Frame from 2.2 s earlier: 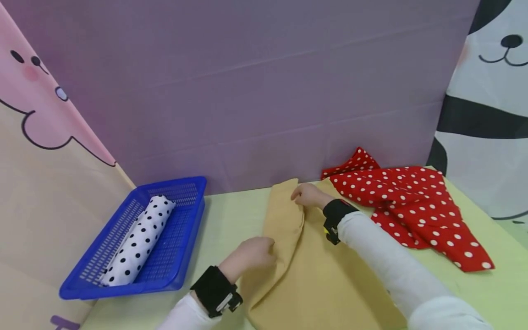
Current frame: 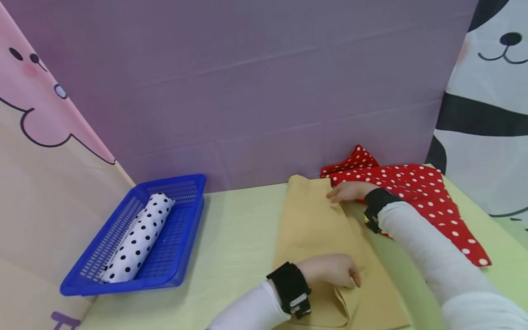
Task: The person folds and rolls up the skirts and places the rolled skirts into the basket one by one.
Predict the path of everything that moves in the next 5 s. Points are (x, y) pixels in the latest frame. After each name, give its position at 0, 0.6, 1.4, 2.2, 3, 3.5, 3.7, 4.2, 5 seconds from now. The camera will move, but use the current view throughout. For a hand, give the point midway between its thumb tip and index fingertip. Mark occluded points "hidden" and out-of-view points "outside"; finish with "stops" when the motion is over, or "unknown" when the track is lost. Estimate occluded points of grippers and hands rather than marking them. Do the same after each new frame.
yellow skirt: (330, 247) (325, 248) (328, 248) (329, 247) (327, 249) (327, 248) (323, 249) (312, 244) (302, 237)
left hand: (355, 284) (374, 290) (389, 291) (393, 286) (307, 225) (302, 225) (298, 226) (287, 234) (257, 225)
right hand: (330, 199) (327, 196) (333, 198) (334, 197) (323, 229) (317, 237) (315, 234) (316, 230) (317, 263)

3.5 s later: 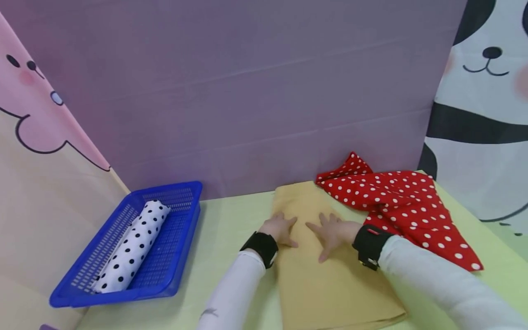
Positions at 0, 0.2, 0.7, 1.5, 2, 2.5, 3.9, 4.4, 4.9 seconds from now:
yellow skirt: (323, 254) (320, 255) (309, 249) (299, 243) (285, 235) (274, 240) (288, 246) (305, 244) (305, 245)
left hand: (299, 231) (294, 231) (284, 240) (254, 231) (254, 247) unknown
right hand: (313, 242) (311, 240) (313, 236) (314, 269) (317, 244) (325, 222) (321, 221) (327, 211) (327, 243)

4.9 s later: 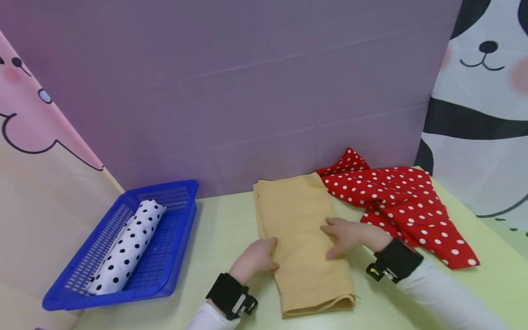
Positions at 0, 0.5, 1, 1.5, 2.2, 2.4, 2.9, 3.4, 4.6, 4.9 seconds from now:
left hand: (279, 253) (277, 256) (275, 244) (293, 282) (292, 306) (293, 307) (296, 308) (300, 307) (292, 278) (289, 275)
right hand: (324, 241) (325, 248) (332, 250) (334, 287) (339, 296) (338, 298) (334, 312) (332, 301) (339, 277) (338, 274)

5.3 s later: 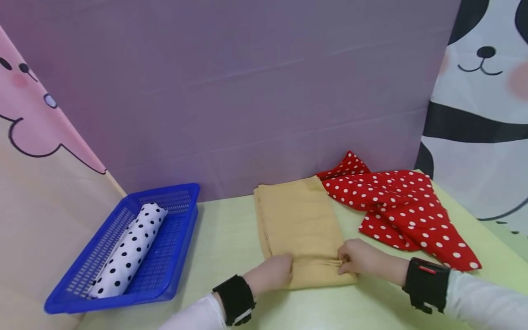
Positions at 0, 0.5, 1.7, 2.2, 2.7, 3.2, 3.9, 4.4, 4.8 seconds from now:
left hand: (290, 270) (294, 262) (294, 270) (290, 267) (292, 266) (301, 278) (300, 264) (301, 260) (298, 258)
right hand: (340, 270) (336, 270) (334, 265) (329, 265) (331, 268) (330, 269) (325, 264) (324, 265) (321, 268)

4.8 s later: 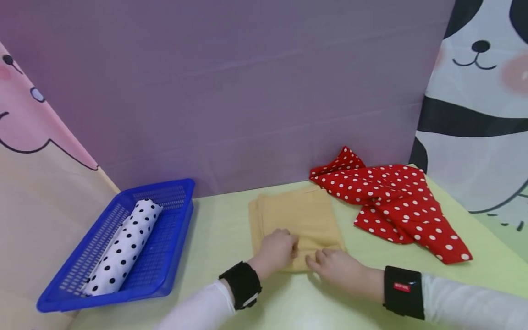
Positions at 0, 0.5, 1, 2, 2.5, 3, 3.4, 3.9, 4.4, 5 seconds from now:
left hand: (294, 253) (298, 263) (297, 259) (297, 251) (295, 258) (294, 251) (296, 250) (299, 244) (291, 255) (294, 246)
right hand: (317, 262) (317, 257) (310, 254) (315, 251) (319, 251) (311, 248) (312, 253) (317, 254) (316, 247) (314, 243)

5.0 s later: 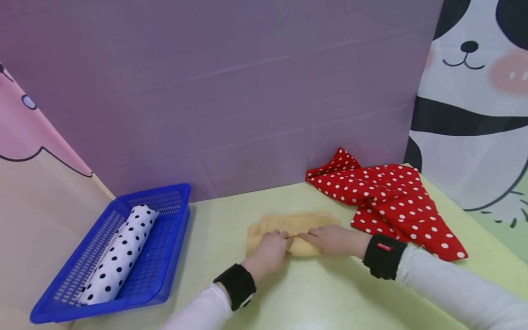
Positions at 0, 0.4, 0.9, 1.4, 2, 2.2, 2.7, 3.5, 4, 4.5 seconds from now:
yellow skirt: (295, 237) (296, 234) (299, 245) (301, 248) (305, 251) (304, 252) (308, 252) (307, 248) stops
left hand: (292, 248) (291, 243) (301, 249) (298, 250) (303, 253) (299, 259) (303, 253) (306, 251) (306, 254) (307, 256)
right hand: (311, 244) (314, 247) (320, 255) (319, 259) (314, 253) (315, 258) (319, 260) (319, 255) (312, 243) (313, 245)

